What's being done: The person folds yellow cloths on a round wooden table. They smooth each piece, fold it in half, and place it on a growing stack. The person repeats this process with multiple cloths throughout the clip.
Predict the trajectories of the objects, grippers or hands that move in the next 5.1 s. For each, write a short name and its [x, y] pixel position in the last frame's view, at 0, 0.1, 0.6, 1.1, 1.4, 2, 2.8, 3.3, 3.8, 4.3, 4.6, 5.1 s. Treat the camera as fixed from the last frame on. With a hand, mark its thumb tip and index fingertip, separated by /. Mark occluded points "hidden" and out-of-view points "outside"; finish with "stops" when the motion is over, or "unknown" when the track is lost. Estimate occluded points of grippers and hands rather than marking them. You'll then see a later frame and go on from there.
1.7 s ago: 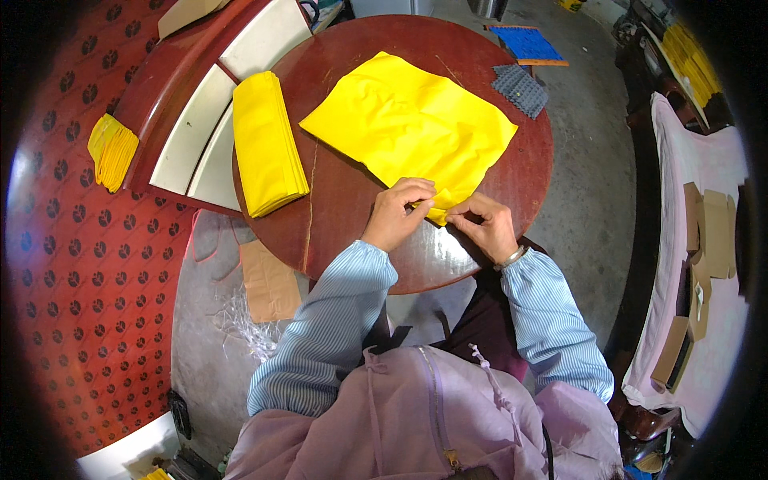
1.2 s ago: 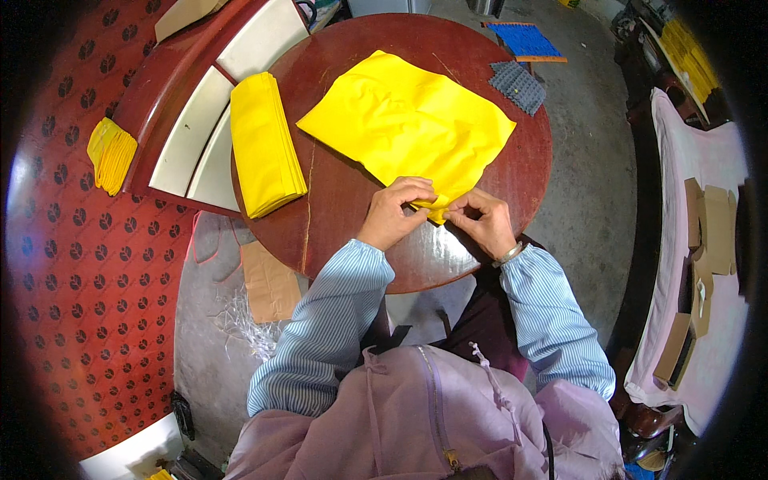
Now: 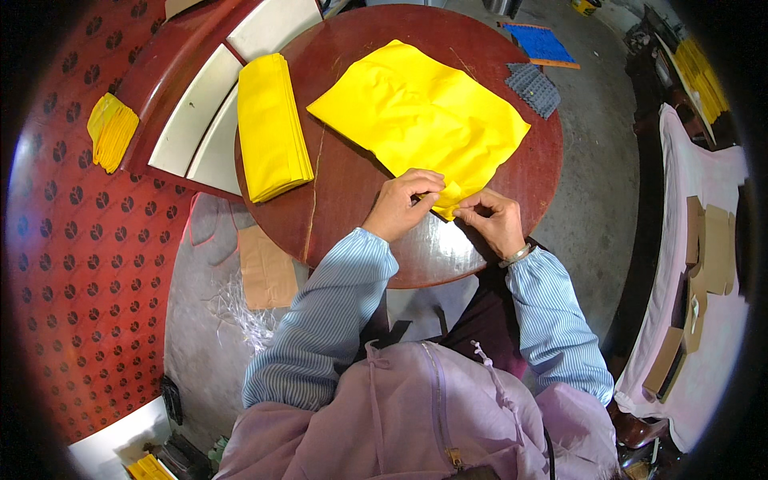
right hand: [457, 214]/[462, 205] [459, 213]/[463, 206] [459, 211]/[463, 206] [535, 118]/[539, 103] [536, 127]/[542, 114] [461, 215]/[462, 206] stops

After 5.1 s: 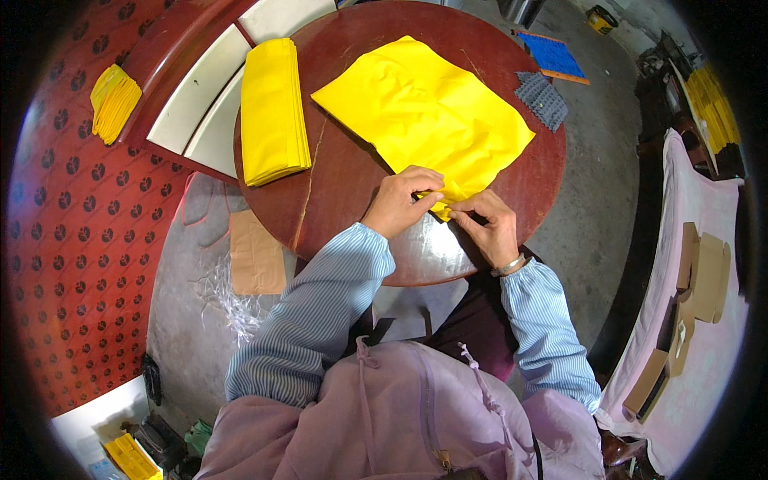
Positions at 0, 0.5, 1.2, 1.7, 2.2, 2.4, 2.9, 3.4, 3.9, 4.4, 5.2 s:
right hand: [453, 214]/[459, 207] [453, 214]/[460, 205] [454, 214]/[460, 207] [453, 215]/[457, 204] [454, 215]/[459, 207] [453, 214]/[460, 207] [454, 213]/[460, 206] [453, 207]/[461, 202] [542, 127]/[548, 113] [506, 187]/[508, 178] [456, 210]/[457, 205]

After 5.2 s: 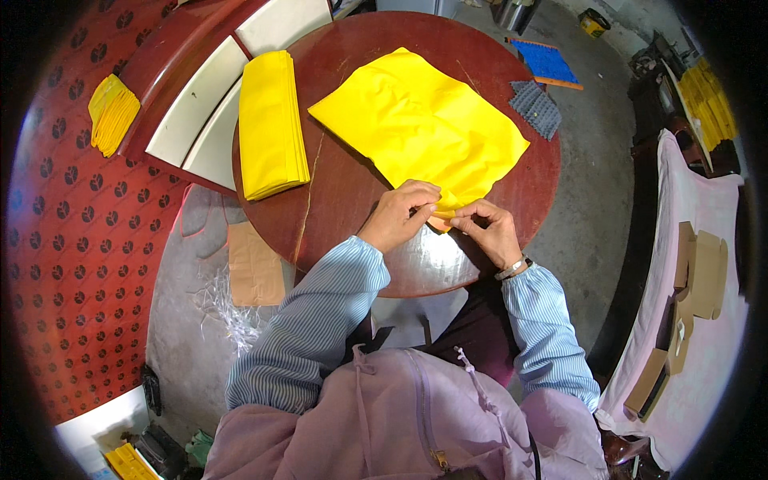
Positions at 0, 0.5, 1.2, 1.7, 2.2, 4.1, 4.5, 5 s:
right hand: [453, 221]/[454, 216] [457, 226]/[456, 214] [450, 225]/[455, 218] [453, 226]/[457, 215] [450, 224]/[457, 216] [446, 226]/[451, 220] [443, 216]/[448, 210] [442, 219]/[449, 197]

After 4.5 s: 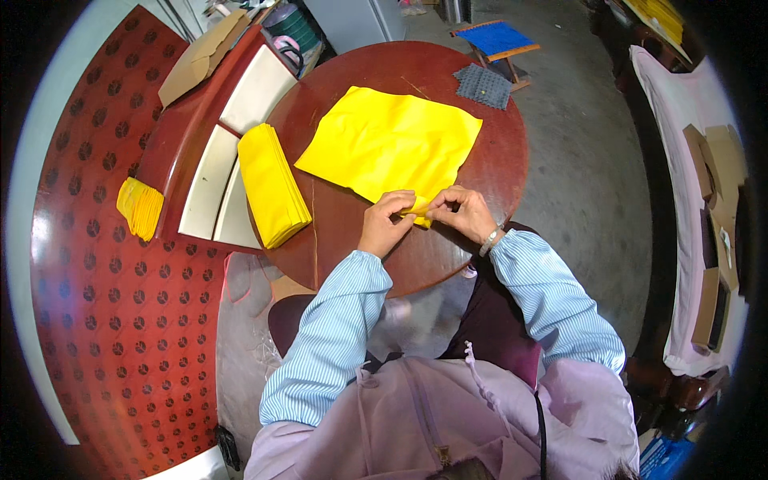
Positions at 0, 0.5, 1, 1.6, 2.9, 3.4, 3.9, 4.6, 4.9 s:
pile of flat yellow cloths: [392, 149] [380, 141] [391, 147] [412, 168] [396, 137] stops
left hand: [414, 217]/[412, 203] [425, 217]/[422, 203] [369, 149]/[361, 127] [398, 212]/[388, 182] [355, 213]/[338, 192] [352, 206]/[332, 188] [356, 208]/[334, 189] [383, 201]/[393, 175] [420, 187]/[397, 163]
right hand: [431, 214]/[434, 207] [430, 216]/[427, 195] [423, 222]/[414, 204] [487, 214]/[479, 202] [495, 188]/[494, 173] [497, 174]/[498, 166] [498, 171]/[503, 173] [491, 162]/[498, 164] [494, 152]/[498, 147]

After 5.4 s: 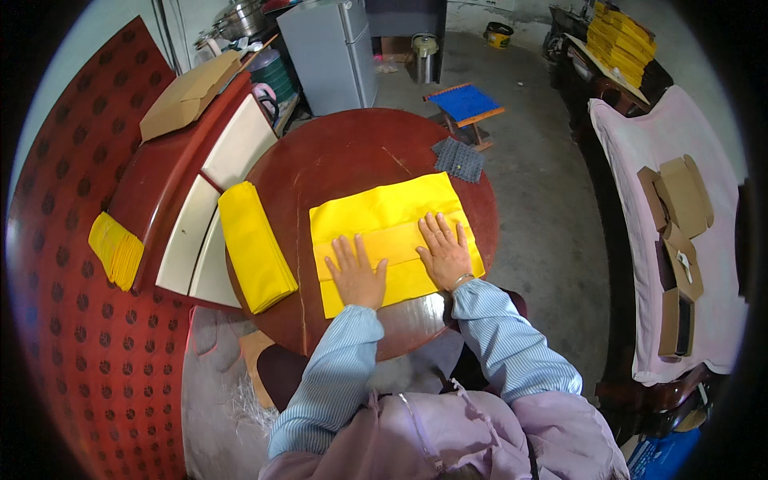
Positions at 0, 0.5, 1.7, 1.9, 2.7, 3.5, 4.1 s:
pile of flat yellow cloths: [384, 210] [384, 210] [368, 167] [374, 201] stops
yellow cloth with orange band: [398, 262] [394, 261] [365, 218] [364, 219] [405, 231] [389, 312] [396, 304]
left hand: [383, 262]/[356, 238] [354, 270]/[330, 245] [348, 233]/[336, 221] [359, 220]/[362, 218] [385, 250]/[390, 243] [353, 299]/[359, 290] [400, 319]/[399, 289]
right hand: [419, 251]/[421, 223] [435, 247]/[436, 221] [407, 202]/[409, 181] [406, 202]/[406, 180] [482, 215]/[481, 200] [441, 257]/[445, 229] [480, 270]/[478, 253]

